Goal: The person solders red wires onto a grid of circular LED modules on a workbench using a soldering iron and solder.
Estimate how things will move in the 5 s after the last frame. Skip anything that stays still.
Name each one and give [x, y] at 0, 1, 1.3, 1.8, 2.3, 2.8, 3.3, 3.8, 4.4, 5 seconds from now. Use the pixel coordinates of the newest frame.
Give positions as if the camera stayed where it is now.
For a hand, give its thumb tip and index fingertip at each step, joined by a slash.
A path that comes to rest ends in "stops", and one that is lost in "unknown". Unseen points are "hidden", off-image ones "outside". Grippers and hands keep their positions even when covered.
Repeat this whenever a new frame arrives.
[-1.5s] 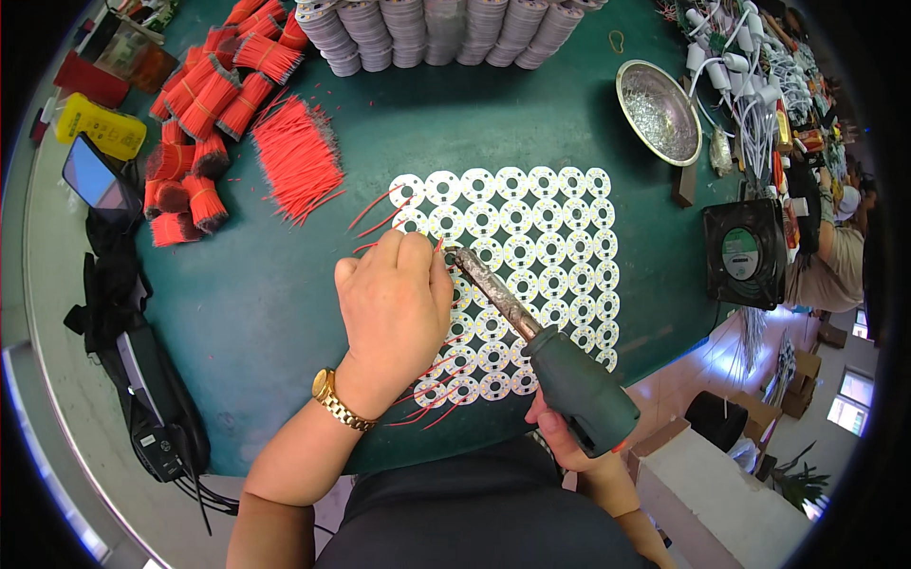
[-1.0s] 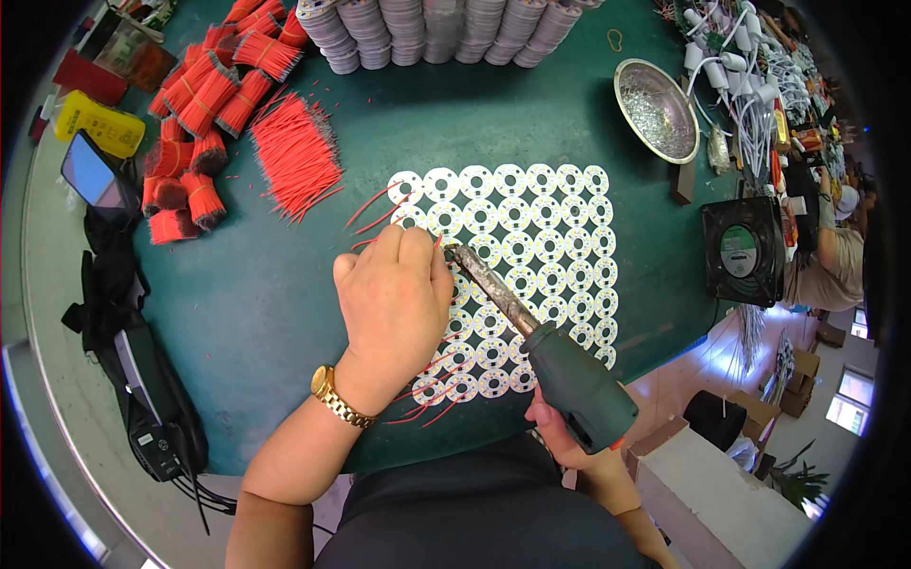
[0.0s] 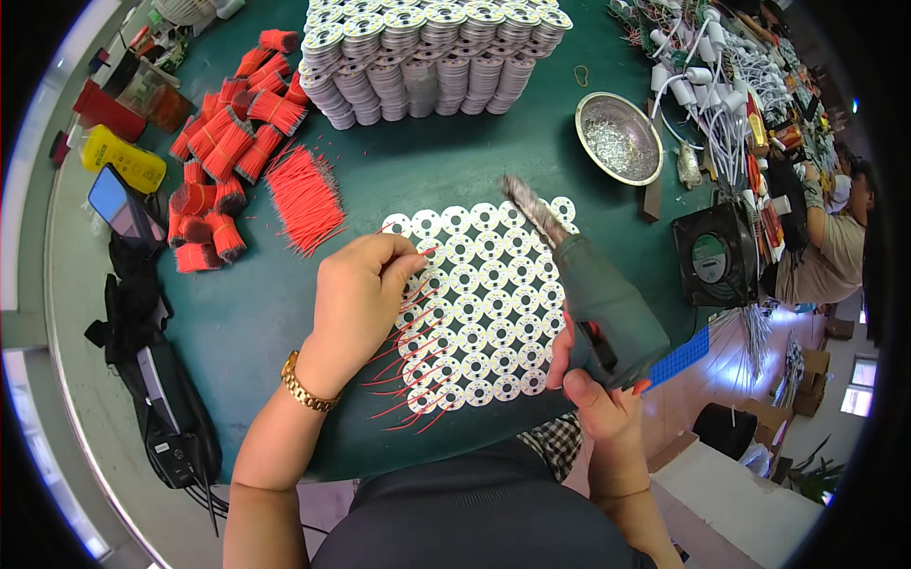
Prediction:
green soldering gun: [595, 287] [550, 367] [546, 368] [545, 368] [568, 354] [551, 350] [539, 348] [541, 344] [565, 326] [525, 331]
small bunch of red wires: [424, 255] [425, 262] [426, 259] [428, 260] [424, 266] [422, 256] [419, 247] [422, 247] [393, 269] [365, 291]
left hand: [418, 264]/[410, 264] [423, 271]/[412, 276] [426, 269]/[413, 276] [421, 269]/[413, 275] [415, 265]/[404, 270] [421, 255]/[412, 256] [418, 257]/[410, 261] [418, 253]/[409, 259] [344, 228]/[331, 237] [379, 276]/[373, 280]
right hand: [561, 378]/[571, 307] [518, 409]/[519, 396] [518, 406]/[522, 405] [519, 406]/[520, 397] [529, 401]/[536, 357] [519, 397]/[521, 357] [510, 398]/[508, 370] [519, 383]/[512, 361] [531, 377]/[536, 336] [500, 386]/[497, 342]

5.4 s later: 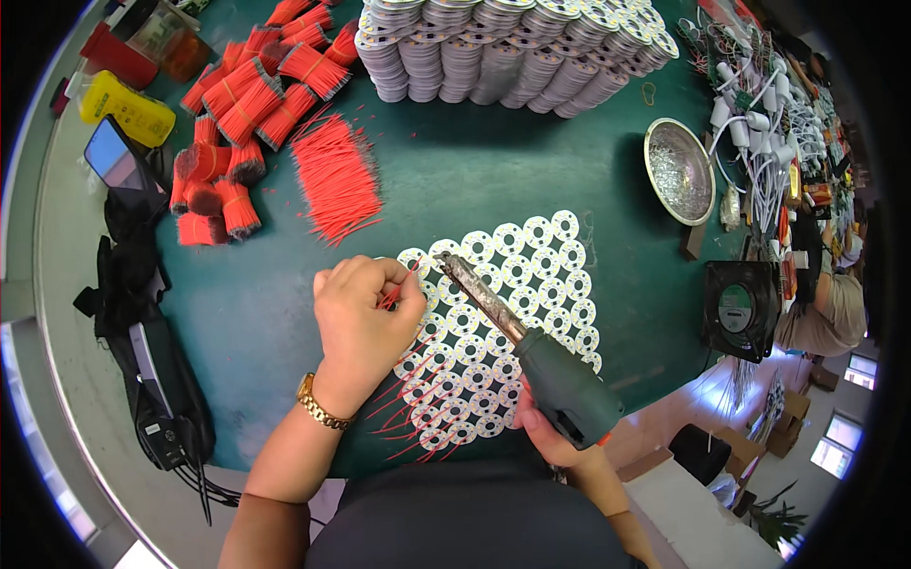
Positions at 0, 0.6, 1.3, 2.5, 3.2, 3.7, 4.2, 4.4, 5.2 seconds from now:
green soldering gun: [549, 367] [539, 378] [578, 363] [543, 363] [535, 367] [565, 363] [600, 324] [576, 332] [550, 362]
small bunch of red wires: [391, 296] [398, 295] [404, 290] [403, 278] [406, 276] [407, 274] hidden hidden hidden
left hand: [405, 279]/[401, 284] [405, 278]/[403, 285] [410, 278]/[405, 283] [391, 287]/[384, 288] [392, 287]/[387, 285] [394, 285]/[385, 282] [335, 259]/[319, 260] [327, 236]/[329, 245] [395, 284]/[391, 284]
right hand: [517, 413]/[516, 376] [506, 428]/[504, 403] [525, 415]/[526, 398] [510, 408]/[511, 372] [508, 419]/[505, 398] [524, 407]/[527, 375] [564, 381]/[557, 335] [531, 387]/[530, 348] [513, 411]/[515, 372]

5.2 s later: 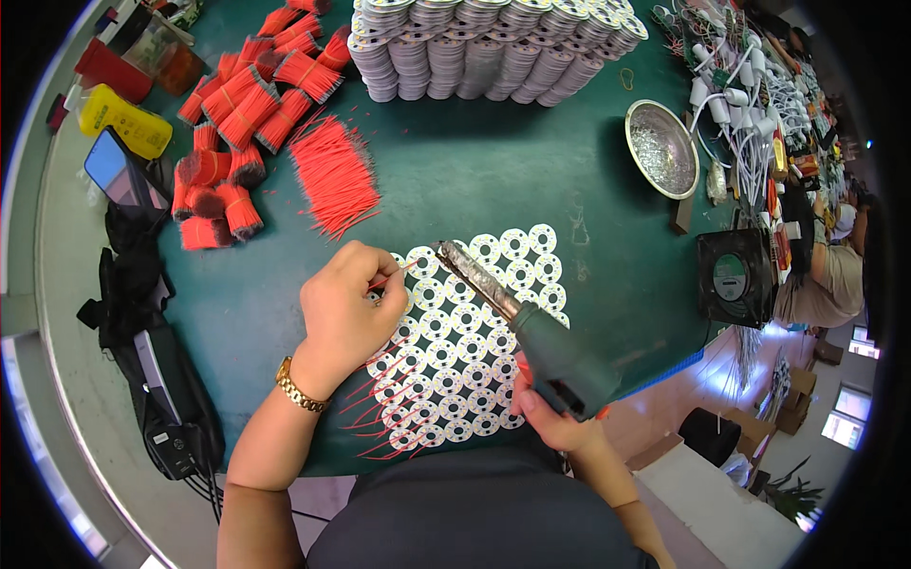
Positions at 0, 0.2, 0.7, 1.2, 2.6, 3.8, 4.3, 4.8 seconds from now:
green soldering gun: [548, 341] [536, 354] [540, 359] [562, 363] [553, 361] [541, 366] [565, 363] [567, 357]
small bunch of red wires: [384, 280] [390, 278] [389, 281] [392, 279] [404, 272] [416, 268] [416, 266] [387, 305]
left hand: [393, 275]/[389, 275] [394, 275]/[389, 275] [395, 276]/[392, 276] [396, 272]/[391, 272] [397, 273]/[398, 273] [404, 277]/[400, 275] [403, 276]/[403, 276] [385, 306]/[380, 309]
right hand: [516, 392]/[515, 353] [511, 399]/[508, 366] [514, 396]/[510, 392] [523, 408]/[521, 369] [518, 406]/[519, 373] [522, 405]/[511, 378] [523, 408]/[529, 366] [520, 408]/[529, 365]

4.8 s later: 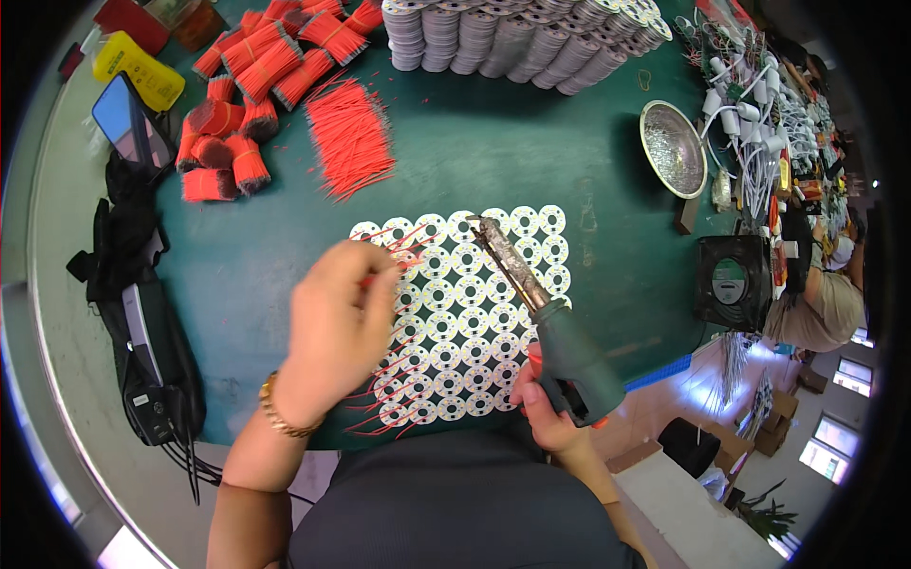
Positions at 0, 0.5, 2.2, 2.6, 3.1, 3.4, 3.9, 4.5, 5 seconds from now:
green soldering gun: [565, 341] [540, 369] [558, 369] [540, 360] [537, 360] [562, 356] [560, 382] [546, 378] [570, 383]
small bunch of red wires: [391, 269] [403, 277] [415, 259] [417, 259] [417, 259] [418, 259] [426, 278] [433, 271] [434, 268]
left hand: [389, 270]/[384, 273] [407, 272]/[406, 277] [409, 269]/[408, 272] [410, 268]/[407, 270] [409, 269]/[408, 272] [411, 269]/[408, 274] [419, 286]/[418, 284] stops
right hand: [515, 390]/[527, 346] [507, 409]/[505, 374] [512, 411]/[515, 391] [509, 400]/[509, 379] [506, 400]/[510, 384] [520, 402]/[527, 362] [516, 421]/[523, 383] [512, 413]/[513, 399] [526, 415]/[528, 391]

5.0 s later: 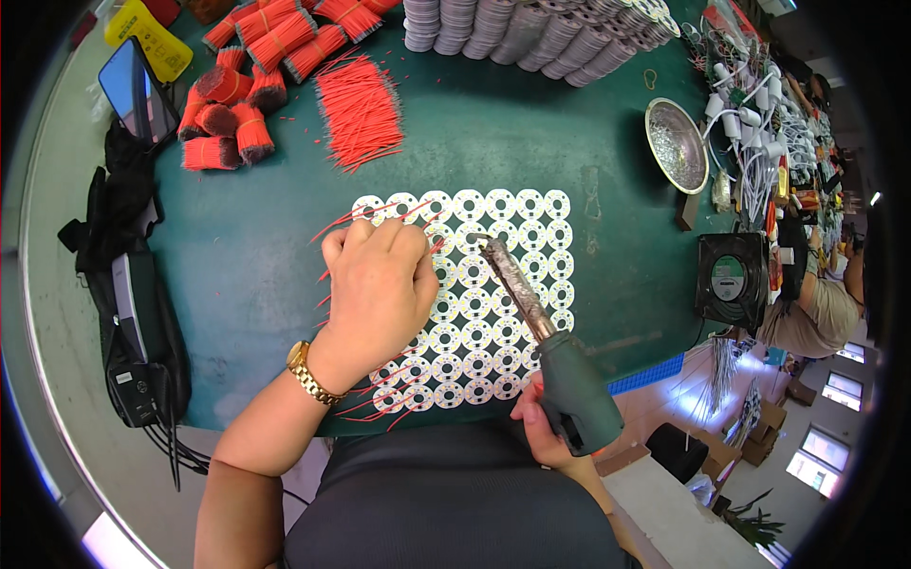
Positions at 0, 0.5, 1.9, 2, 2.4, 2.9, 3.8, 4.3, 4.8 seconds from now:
green soldering gun: [569, 373] [561, 399] [536, 408] [538, 408] [547, 413] [535, 409] [551, 412] [561, 413] [544, 414]
small bunch of red wires: [434, 248] [379, 285] [420, 274] [421, 274] [423, 273] [423, 273] [424, 275] [414, 290] [412, 297]
left hand: [420, 261]/[417, 260] [399, 271]/[394, 274] [407, 284]/[401, 285] [406, 284]/[400, 285] [408, 281]/[402, 284] [405, 283]/[404, 284] [403, 282]/[404, 283] [419, 290]/[419, 281] [417, 290]/[417, 289]
right hand: [523, 405]/[526, 380] [506, 433]/[521, 388] [501, 430]/[507, 424] [499, 432]/[505, 424] [502, 442]/[500, 416] [492, 437]/[501, 427] [502, 433]/[501, 420] [512, 445]/[519, 399] [507, 437]/[511, 425]

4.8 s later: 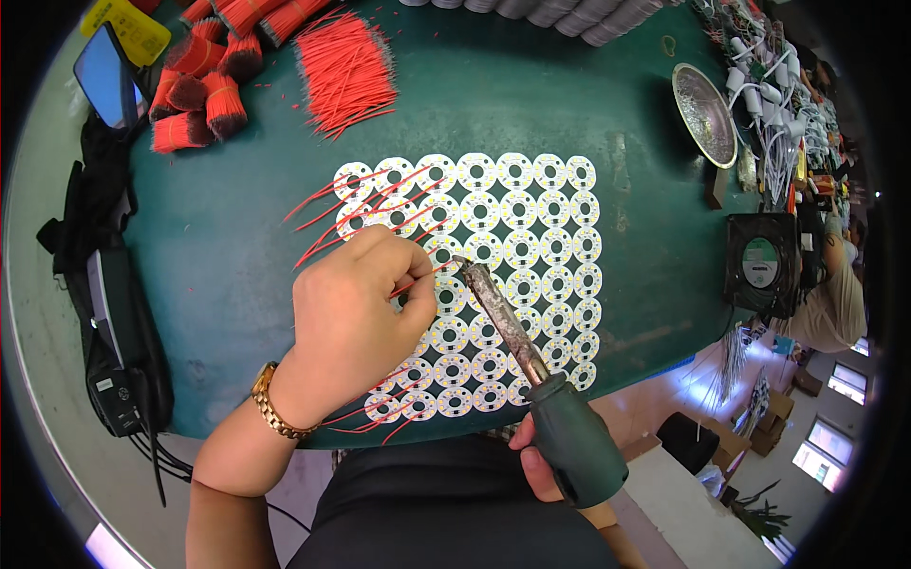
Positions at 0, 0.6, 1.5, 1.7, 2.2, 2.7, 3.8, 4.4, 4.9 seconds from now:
green soldering gun: [562, 417] [584, 420] [572, 400] [563, 399] [567, 429] [541, 429] [559, 436] [564, 446] [547, 439]
small bunch of red wires: hidden hidden [339, 62] [347, 83] [405, 301] [393, 313] [394, 310] [415, 320] [406, 323]
left hand: [416, 278]/[415, 277] [415, 275]/[416, 276] [345, 80]/[337, 75] [346, 87]/[338, 81] [407, 296]/[400, 304] [401, 303]/[401, 308] [396, 300]/[399, 307] [423, 320]/[419, 323] [418, 313]/[417, 321]
right hand: [521, 443]/[525, 429] [533, 454]/[536, 414] [517, 443]/[528, 394] [514, 437]/[526, 395] [517, 447]/[519, 413] [510, 449]/[504, 436] [516, 447]/[517, 430] [516, 445]/[514, 440] [512, 452]/[509, 435]

